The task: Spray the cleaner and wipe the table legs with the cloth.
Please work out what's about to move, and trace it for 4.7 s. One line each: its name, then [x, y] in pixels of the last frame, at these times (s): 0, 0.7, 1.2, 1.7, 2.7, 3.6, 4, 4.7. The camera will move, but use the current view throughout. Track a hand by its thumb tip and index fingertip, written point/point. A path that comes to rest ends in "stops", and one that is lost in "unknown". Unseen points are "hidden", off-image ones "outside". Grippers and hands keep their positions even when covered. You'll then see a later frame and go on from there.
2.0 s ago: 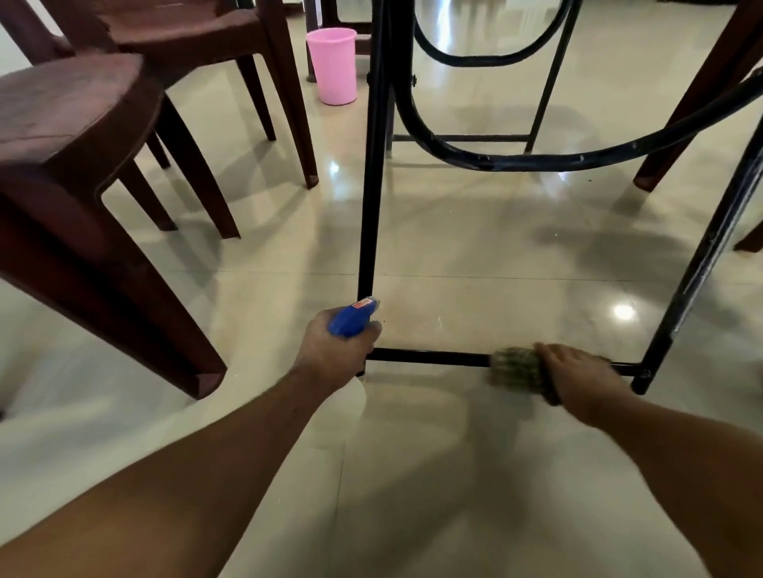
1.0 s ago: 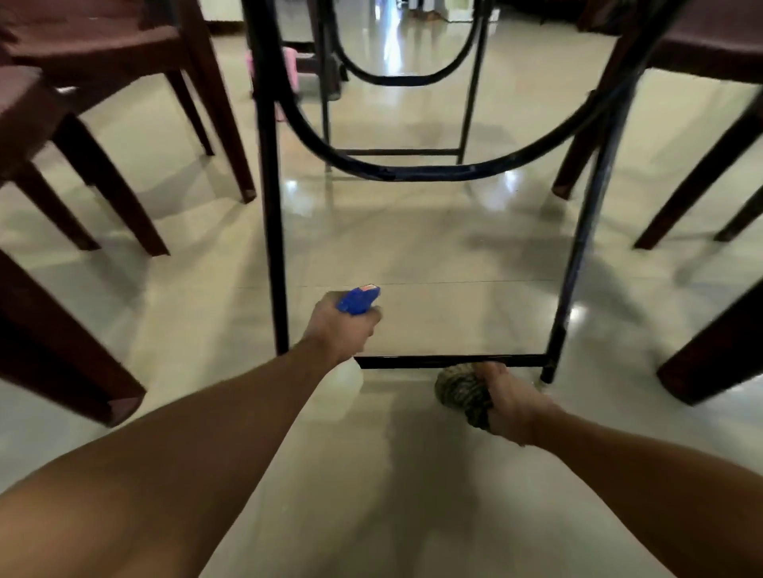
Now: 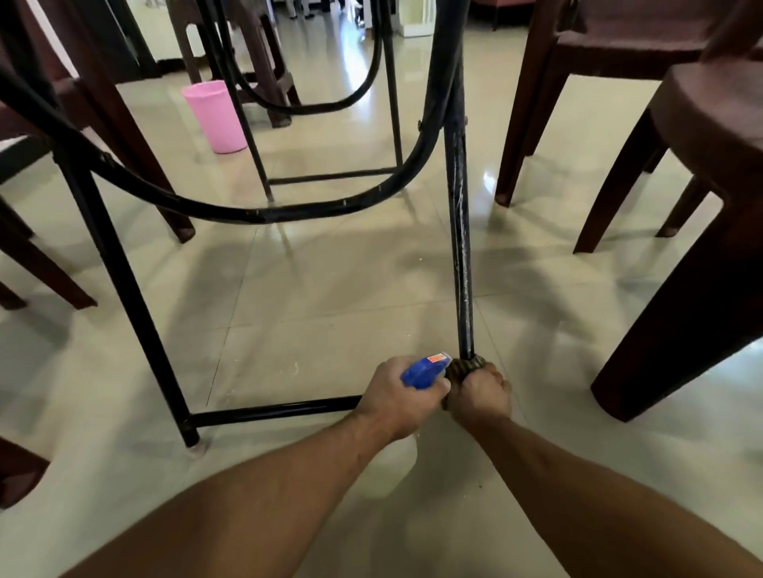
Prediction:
spray bottle with blue nozzle: [402, 420] [394, 342] [369, 300] [348, 326] [365, 283] [346, 272] [346, 275] [332, 288]
green checked cloth: [466, 372] [466, 343] [459, 251] [456, 297] [434, 110] [446, 6] outside [458, 86]
left hand: [444, 380]/[428, 392] [435, 298]/[424, 315] [408, 254]/[402, 269] [389, 266]/[386, 282] [395, 215]/[391, 205] [379, 205]/[370, 192] [380, 206]/[369, 199] [361, 237]/[355, 234]
right hand: [451, 372]/[464, 367] [448, 345]/[466, 338] [434, 278]/[485, 237] [441, 325]/[438, 298] [424, 135]/[432, 94] outside outside [475, 116]/[457, 70]

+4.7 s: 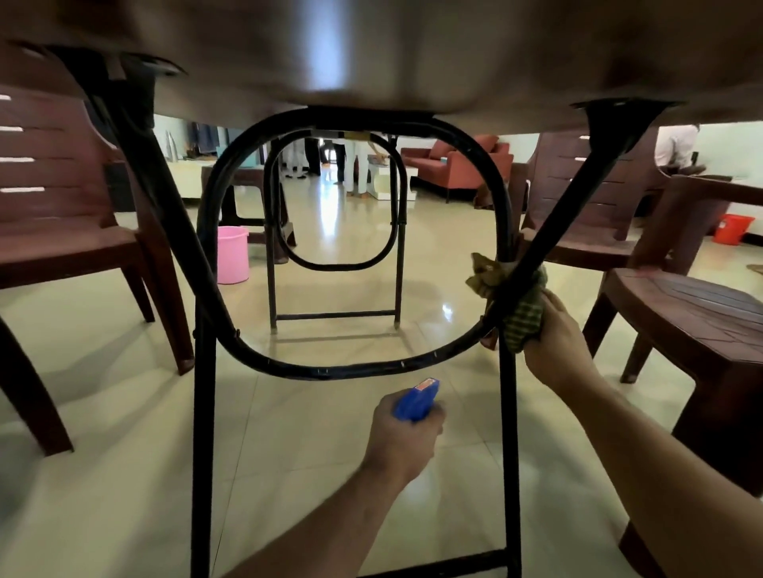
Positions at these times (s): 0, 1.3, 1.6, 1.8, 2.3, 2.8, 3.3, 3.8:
spray bottle with blue nozzle: [412, 450] [430, 528] outside outside hidden hidden outside outside
green checked cloth: [513, 298] [533, 551] outside outside hidden outside outside [688, 26]
left hand: [440, 404]/[429, 398] [465, 481]/[457, 498] unknown
right hand: [527, 319]/[511, 287] [562, 530]/[563, 536] unknown

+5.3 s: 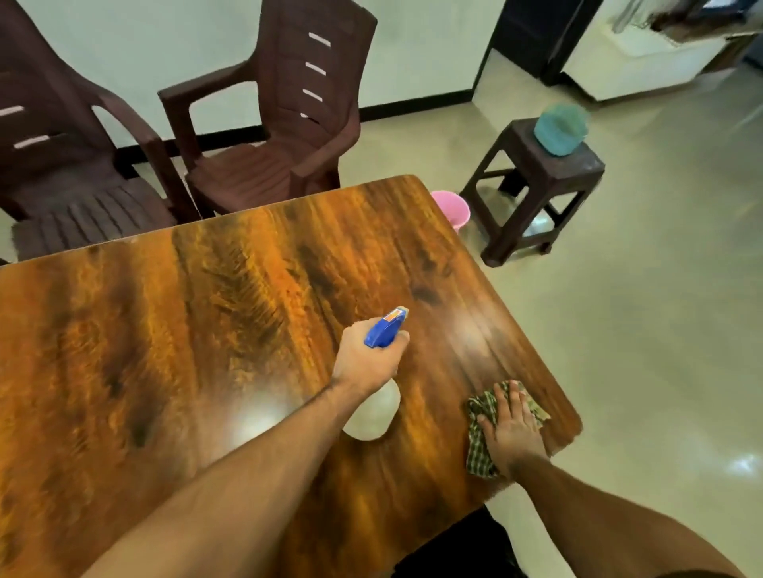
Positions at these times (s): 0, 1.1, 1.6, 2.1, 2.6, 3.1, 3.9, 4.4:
spray bottle with blue nozzle: [377, 374] [570, 370] [633, 371] [544, 373] [445, 420] [438, 422] [431, 416] [432, 426]
green checked cloth: [500, 427] [515, 355] [569, 346] [500, 364] [431, 383] [408, 400] [416, 395] [400, 411]
left hand: [401, 331]/[390, 348] [548, 344]/[561, 363] [611, 358]/[620, 360] [523, 366]/[529, 371] [437, 412]/[436, 420] [426, 418]/[430, 418] [422, 410]/[425, 410] [423, 418]/[425, 420]
right hand: [481, 409]/[498, 382] [535, 370]/[504, 371] [587, 346]/[570, 365] [501, 357]/[492, 376] [432, 391]/[422, 393] [407, 405]/[397, 400] [419, 402]/[418, 420] [407, 424]/[402, 431]

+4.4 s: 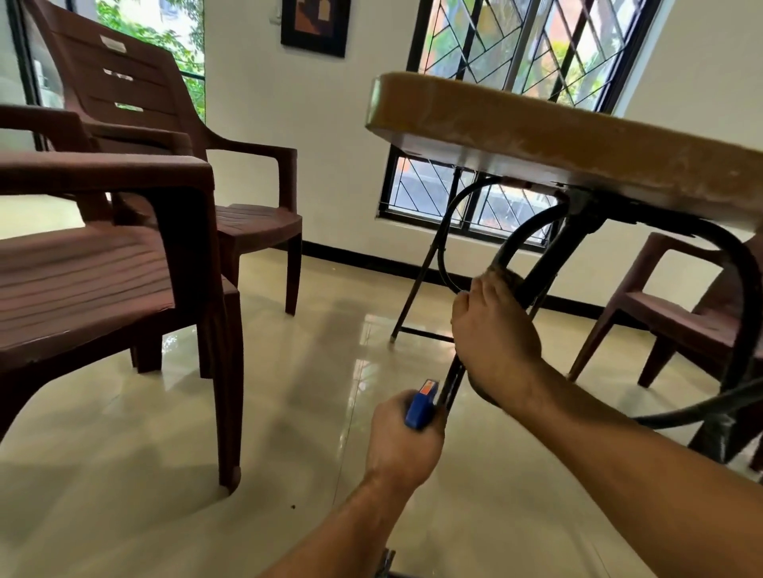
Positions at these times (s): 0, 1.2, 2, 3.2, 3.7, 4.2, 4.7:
spray bottle with blue nozzle: [414, 439] [389, 457] [382, 500] [396, 537] outside outside outside
green checked cloth: [503, 284] [463, 333] [456, 381] [463, 418] [426, 459] [390, 568] [380, 562]
left hand: [445, 408]/[437, 419] [417, 423]/[415, 432] [410, 468]/[399, 458] [424, 504]/[420, 504] outside/[358, 577] outside/[368, 576] outside
right hand: [466, 324]/[469, 285] [431, 399]/[424, 354] [470, 378]/[490, 364] [461, 410]/[472, 389] [417, 532]/[387, 488] outside outside/[348, 574]

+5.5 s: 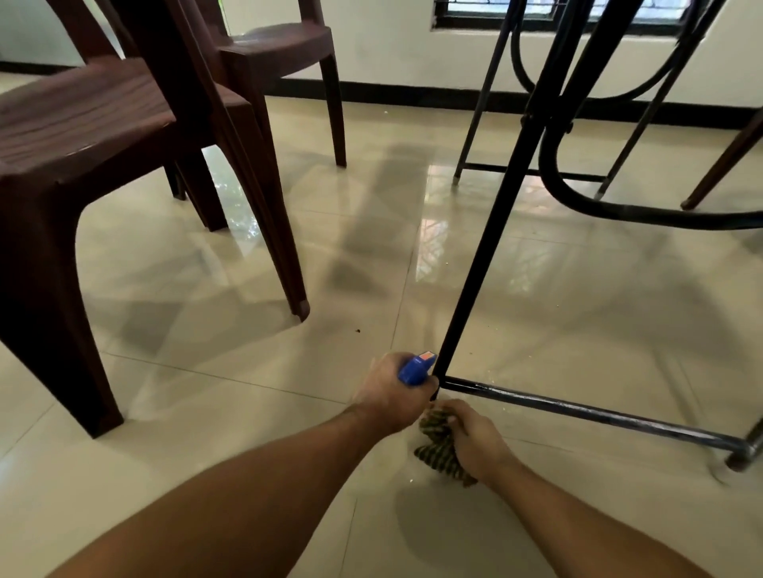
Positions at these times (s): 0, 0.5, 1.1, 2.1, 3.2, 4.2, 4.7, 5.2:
spray bottle with blue nozzle: [405, 399] [411, 395] [366, 391] [628, 471] [634, 476] [583, 434] [536, 415] [462, 405]
green checked cloth: [444, 445] [450, 421] [405, 403] outside [687, 434] [635, 430] [598, 421] [511, 409]
left hand: [434, 378]/[428, 372] [439, 371]/[435, 367] [397, 365]/[390, 367] [688, 450]/[680, 456] [685, 449]/[687, 439] [635, 407]/[633, 407] [572, 396]/[570, 388] [493, 393]/[492, 393]
right hand: [450, 417]/[437, 415] [448, 404]/[456, 406] [408, 398]/[421, 395] outside [690, 454]/[705, 399] [624, 439]/[628, 382] [577, 428]/[593, 374] [503, 422]/[511, 379]

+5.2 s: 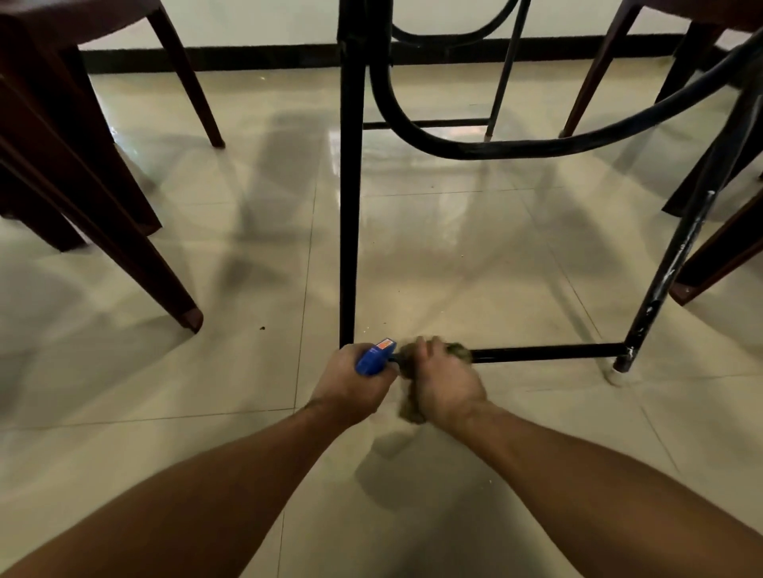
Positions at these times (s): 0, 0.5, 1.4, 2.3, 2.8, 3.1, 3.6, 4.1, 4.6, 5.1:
spray bottle with blue nozzle: [366, 387] [307, 400] [323, 388] [581, 393] [632, 370] [633, 358] [633, 334] [638, 309] [623, 303] [623, 311]
green checked cloth: [427, 372] [423, 360] [427, 372] [654, 349] [635, 360] [623, 365] [655, 283] [656, 288] [709, 209] [677, 260]
left hand: [397, 365]/[394, 366] [339, 375]/[324, 374] [357, 360]/[346, 357] [626, 354]/[624, 361] [670, 339]/[671, 343] [665, 329]/[668, 324] [671, 290]/[671, 299] [690, 254]/[683, 262] [672, 243]/[656, 261] [680, 261]/[675, 271]
right hand: [421, 387]/[423, 342] [409, 377]/[418, 338] [447, 370]/[437, 342] [642, 347]/[657, 333] [629, 345]/[634, 338] [621, 341]/[625, 336] [645, 297]/[661, 279] [639, 284]/[656, 274] [635, 257]/[683, 197] [664, 284]/[628, 252]

